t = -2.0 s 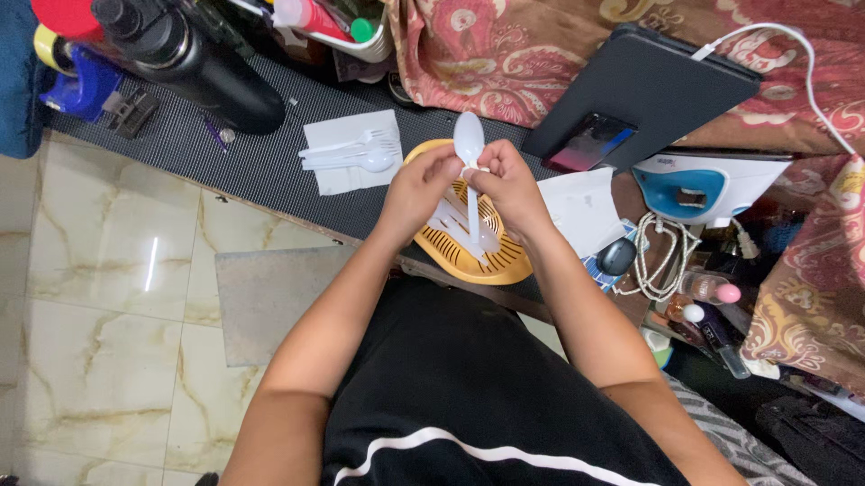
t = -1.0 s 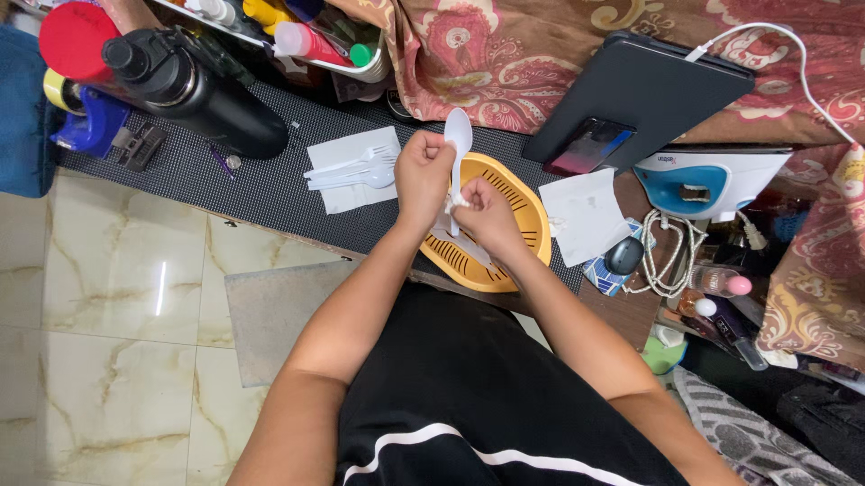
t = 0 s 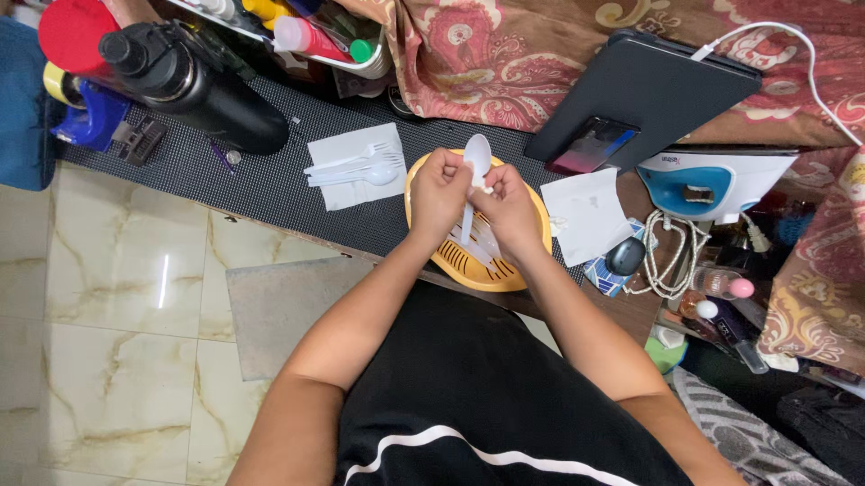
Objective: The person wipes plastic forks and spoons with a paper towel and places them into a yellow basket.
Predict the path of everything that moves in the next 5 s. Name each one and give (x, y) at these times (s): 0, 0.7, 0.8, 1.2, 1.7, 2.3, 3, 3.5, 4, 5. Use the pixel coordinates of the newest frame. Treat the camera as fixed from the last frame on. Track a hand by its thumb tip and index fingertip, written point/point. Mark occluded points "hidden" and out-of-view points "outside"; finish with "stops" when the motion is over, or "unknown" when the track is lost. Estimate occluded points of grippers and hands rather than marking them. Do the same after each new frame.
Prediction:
white plastic spoon: (473, 184) (367, 147) (365, 162) (369, 172) (354, 171) hidden hidden hidden hidden hidden
white plastic spoon: hidden hidden hidden hidden hidden (477, 236) (489, 209) (513, 206) (463, 202) (450, 168)
crumpled paper towel: (482, 189) (465, 213) (463, 208) (455, 199) (569, 178) (572, 204) (558, 218) (524, 196) (483, 154) (445, 173)
left hand: (469, 165)/(466, 168) (366, 141)/(362, 138) (364, 154)/(356, 150) (374, 166)/(369, 163) (455, 225)/(463, 222) (460, 230)/(457, 232) (491, 227)/(483, 214) (508, 222)/(505, 216) (456, 215)/(456, 210) (445, 199)/(447, 193)
right hand: (470, 191)/(486, 185) (454, 220)/(470, 215) (454, 214)/(468, 209) (445, 206)/(460, 200) (566, 184)/(573, 175) (576, 207)/(573, 194) (558, 230)/(563, 219) (533, 200)/(537, 192) (490, 170)/(486, 162) (454, 196)/(447, 183)

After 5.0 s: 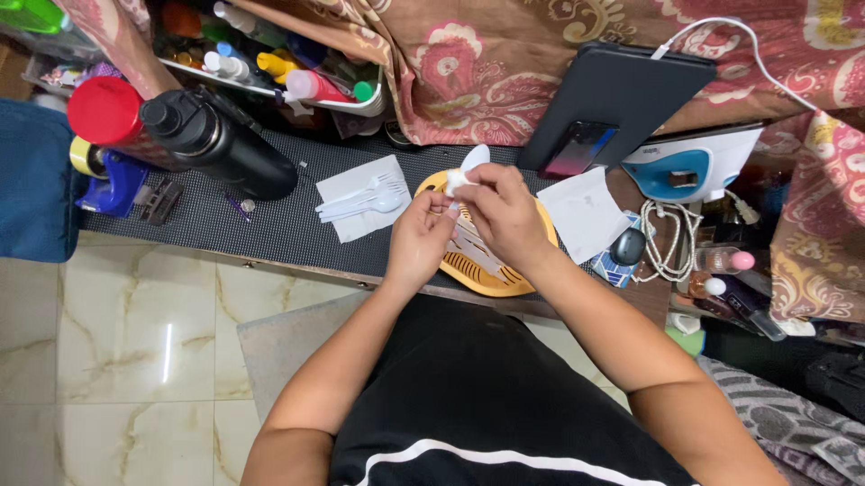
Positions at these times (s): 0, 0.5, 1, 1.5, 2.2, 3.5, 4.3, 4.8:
white plastic spoon: (459, 180) (474, 176) (476, 180) (473, 210) (477, 191) (470, 200) (475, 176) (491, 165)
crumpled paper towel: (457, 182) (469, 180) (472, 168) (479, 173) (494, 142) (476, 164) (517, 160) (522, 112)
left hand: (457, 209)/(458, 204) (467, 205)/(466, 196) (468, 210)/(467, 202) (467, 210)/(479, 210) (459, 217)/(469, 211) (459, 222)/(462, 222) (460, 206)/(463, 205) (473, 198)/(474, 196)
right hand: (467, 203)/(461, 191) (481, 185)/(476, 175) (482, 175)/(477, 163) (483, 183)/(486, 169) (502, 142)/(506, 137) (482, 168)/(485, 161) (498, 153)/(506, 146) (528, 116)/(534, 108)

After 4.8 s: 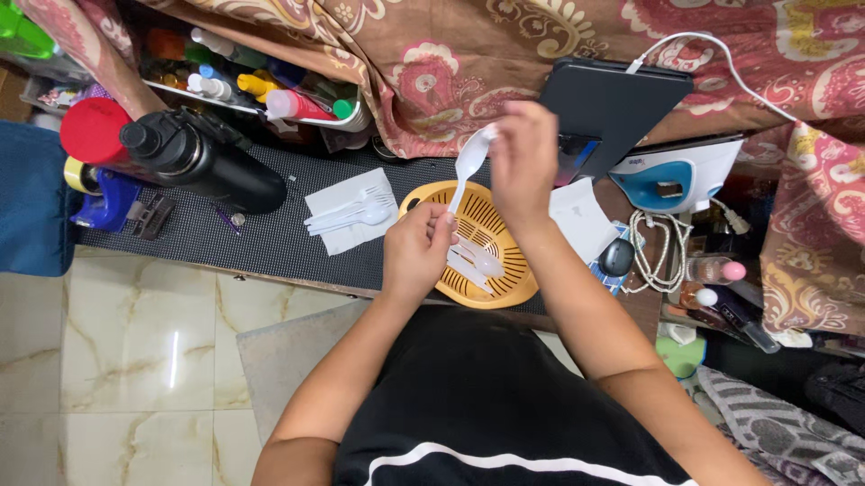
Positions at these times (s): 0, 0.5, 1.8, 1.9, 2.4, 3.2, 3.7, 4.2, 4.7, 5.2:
white plastic spoon: (461, 185) (469, 198) (432, 164) (428, 171) (411, 176) (367, 214) (336, 217) hidden hidden hidden
white plastic spoon: hidden hidden hidden hidden hidden hidden (435, 244) (475, 228) (482, 208) (477, 197)
crumpled paper towel: (492, 132) (487, 190) (474, 217) (482, 231) (452, 206) (461, 217) (446, 240) (491, 218) (525, 193) (505, 180)
left hand: (449, 216)/(451, 214) (462, 217)/(459, 213) (427, 139)/(430, 147) (417, 139)/(422, 147) (401, 151)/(406, 156) (376, 208)/(370, 203) (401, 217)/(391, 210) (465, 250)/(457, 242) (479, 231)/(478, 233) (468, 223)/(467, 219)
right hand: (498, 136)/(503, 129) (469, 187)/(472, 183) (446, 221)/(460, 217) (453, 233)/(467, 229) (424, 214)/(437, 206) (440, 216)/(451, 213) (438, 253)/(458, 239) (473, 217)/(474, 218) (529, 192)/(527, 184) (492, 172)/(496, 169)

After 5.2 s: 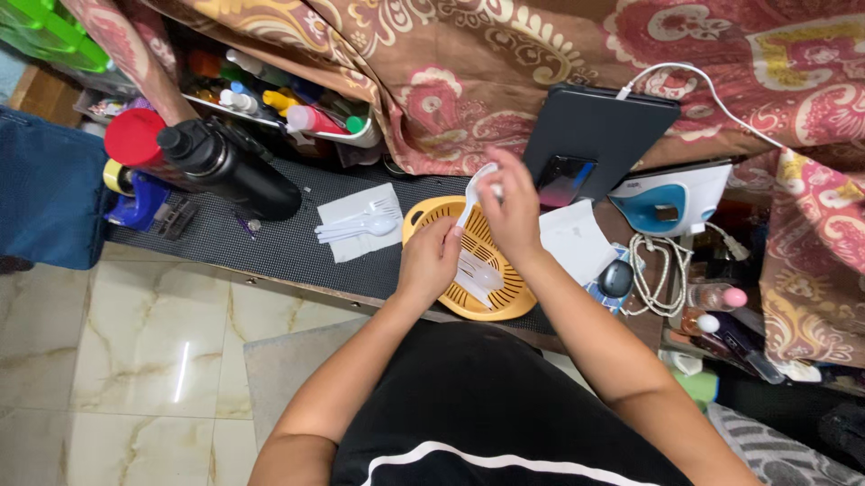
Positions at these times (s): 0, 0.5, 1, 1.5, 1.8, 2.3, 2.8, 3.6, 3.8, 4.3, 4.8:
white plastic spoon: (468, 207) (447, 199) (452, 210) (457, 220) (455, 208) (459, 207) (437, 197) (399, 158) (391, 172) (365, 216) (357, 221)
crumpled paper towel: (495, 192) (509, 156) (505, 158) (490, 172) (477, 199) (474, 199) (474, 257) (432, 200) (425, 222) (446, 234) (449, 238)
left hand: (459, 230)/(458, 227) (441, 222)/(444, 224) (444, 231)/(447, 232) (449, 239)/(447, 239) (452, 231)/(452, 229) (457, 206)/(444, 194) (424, 182)/(430, 189) (400, 152)/(402, 166) (390, 158)/(391, 169) (372, 218)/(367, 220) (370, 222)/(364, 215)
right hand: (482, 184)/(486, 181) (505, 154)/(503, 147) (489, 163)/(491, 148) (476, 182)/(472, 163) (488, 187)/(474, 183) (457, 205)/(456, 202) (457, 266)/(461, 252) (411, 198)/(428, 196) (408, 223)/(423, 222) (431, 235)/(443, 234) (437, 240)/(445, 234)

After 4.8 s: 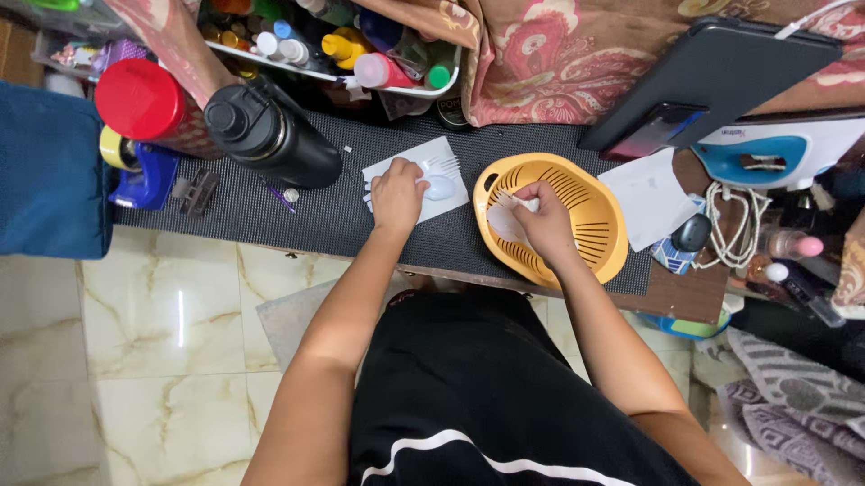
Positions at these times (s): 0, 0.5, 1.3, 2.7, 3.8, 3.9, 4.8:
left hand: (427, 186)/(420, 177) (487, 261)/(468, 216) outside outside outside outside outside
right hand: (513, 207)/(521, 199) (503, 226)/(496, 201) outside outside outside outside outside

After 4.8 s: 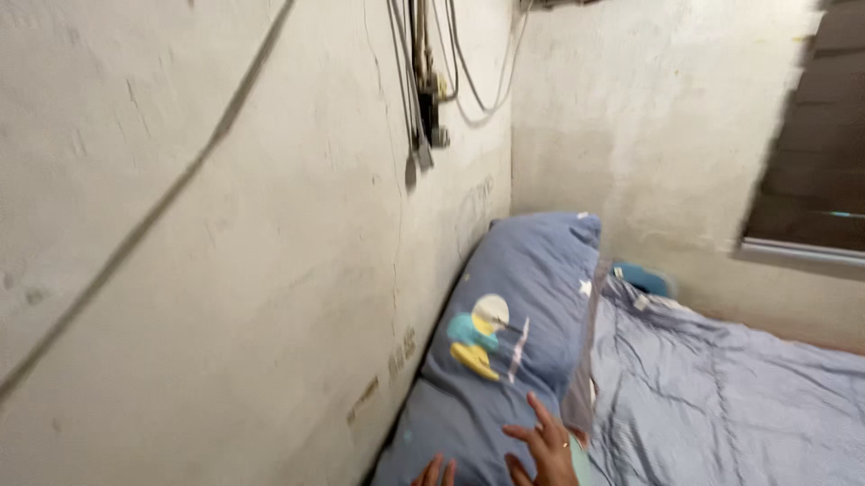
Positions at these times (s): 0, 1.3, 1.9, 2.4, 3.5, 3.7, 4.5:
left hand: (475, 458)/(459, 424) (445, 196)/(426, 152) (496, 456)/(430, 410) (548, 483)/(471, 404) unknown
right hand: (510, 455)/(508, 427) (450, 132)/(455, 100) (481, 385)/(507, 333) (546, 458)/(587, 398) unknown

